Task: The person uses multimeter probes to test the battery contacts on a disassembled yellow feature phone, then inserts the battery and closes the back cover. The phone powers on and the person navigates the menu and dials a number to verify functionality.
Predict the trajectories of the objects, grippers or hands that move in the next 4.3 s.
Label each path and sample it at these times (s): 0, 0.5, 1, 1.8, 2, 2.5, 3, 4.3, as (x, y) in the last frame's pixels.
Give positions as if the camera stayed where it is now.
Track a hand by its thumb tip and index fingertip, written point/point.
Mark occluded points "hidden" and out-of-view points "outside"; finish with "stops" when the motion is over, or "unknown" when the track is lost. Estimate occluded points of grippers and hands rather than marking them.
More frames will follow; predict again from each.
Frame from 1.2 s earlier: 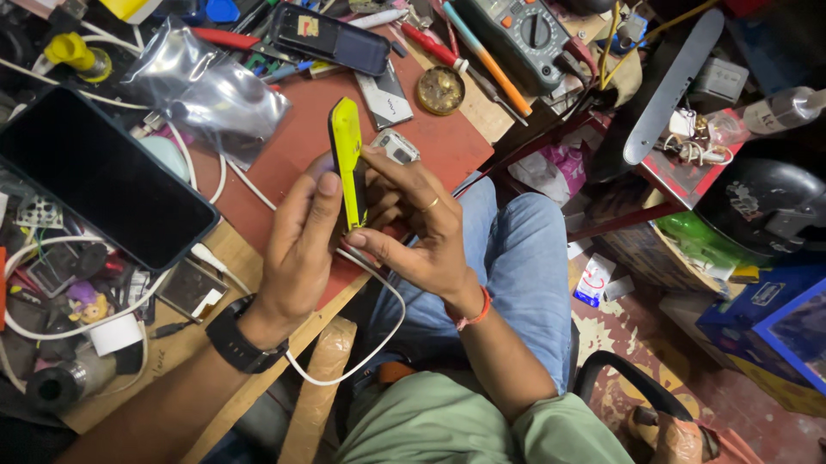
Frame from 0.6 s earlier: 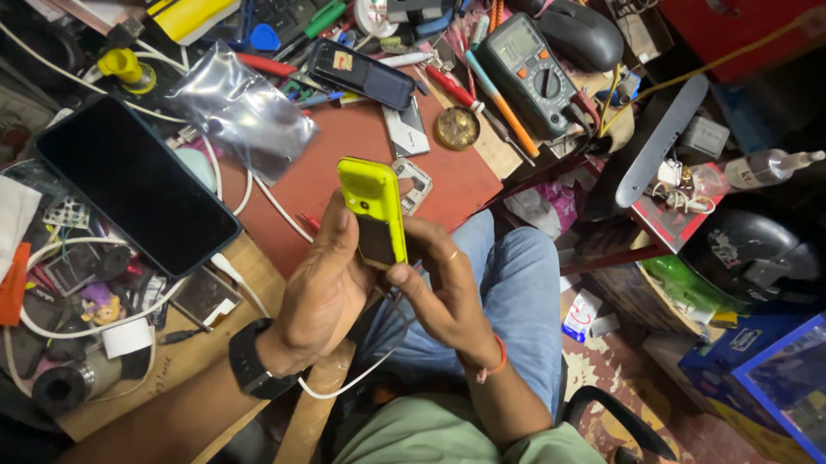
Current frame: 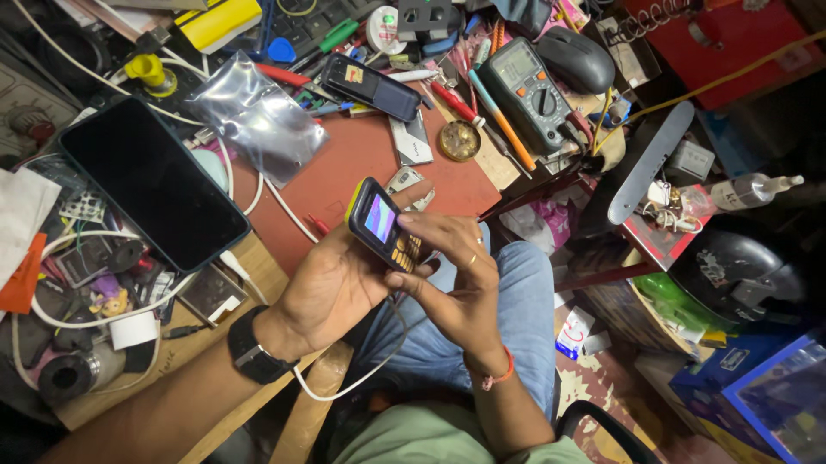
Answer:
yellow feature phone: (385, 228) (381, 255) (399, 278) (354, 269) (434, 214) (470, 191) (446, 203) (405, 177)
black phone battery with white label: hidden hidden hidden hidden (348, 267) (345, 262) (343, 261) (320, 234)
left hand: (357, 202)/(421, 187) (363, 208)/(432, 196) (345, 205)/(422, 196) (326, 202)/(398, 193) (327, 198)/(404, 187) (316, 193)/(400, 184) (346, 206)/(403, 188) (298, 178)/(332, 173)
right hand: (389, 280)/(410, 225) (402, 299)/(410, 252) (411, 311)/(422, 285) (383, 312)/(373, 276) (436, 282)/(454, 220) (486, 242)/(472, 202) (468, 246)/(445, 212) (455, 199)/(455, 177)

